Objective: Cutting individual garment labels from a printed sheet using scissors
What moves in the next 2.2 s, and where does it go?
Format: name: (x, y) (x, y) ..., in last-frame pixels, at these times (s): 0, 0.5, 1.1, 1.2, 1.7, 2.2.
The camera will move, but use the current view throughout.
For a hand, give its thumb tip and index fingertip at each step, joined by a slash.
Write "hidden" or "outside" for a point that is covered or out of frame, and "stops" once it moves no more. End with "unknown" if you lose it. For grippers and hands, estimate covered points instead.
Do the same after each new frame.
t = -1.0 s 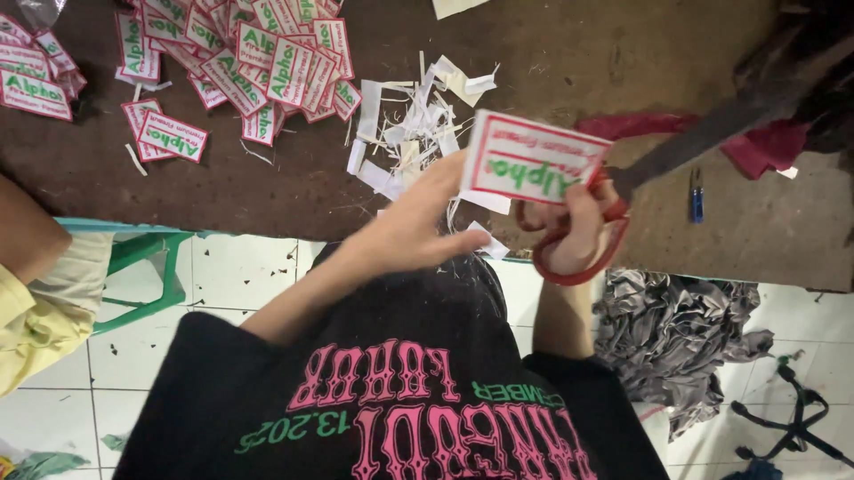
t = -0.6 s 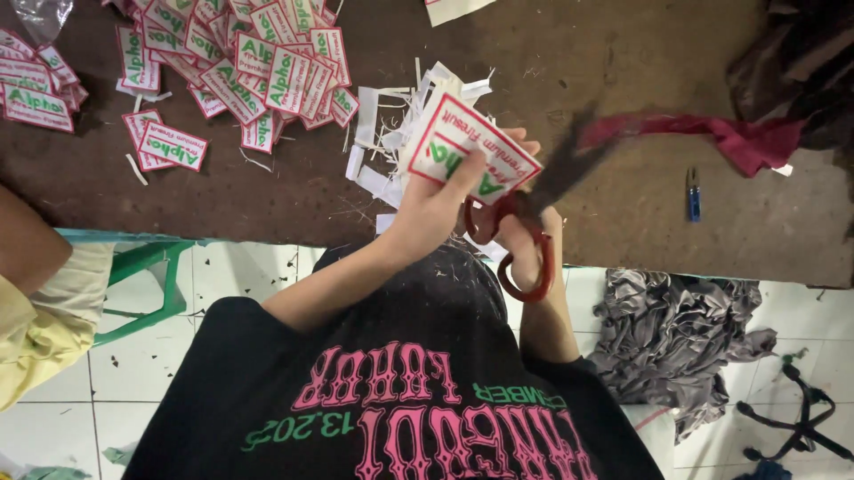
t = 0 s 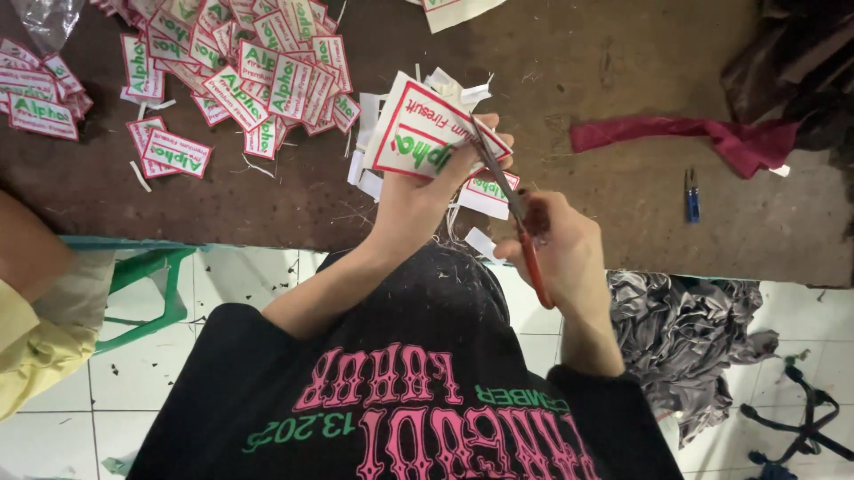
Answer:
red-handled scissors: (515, 207) (563, 209) (561, 209) (561, 208) (557, 208) (549, 203)
left hand: (485, 157)/(498, 124) (488, 171)/(492, 147) (484, 167)/(490, 160) (484, 169)/(489, 161) (485, 185)/(490, 174) (461, 175)/(462, 152)
right hand: (485, 249)/(530, 210) (524, 254)/(587, 209) (524, 262)/(583, 217) (525, 262)/(584, 220) (516, 263)/(578, 222) (505, 255)/(567, 214)

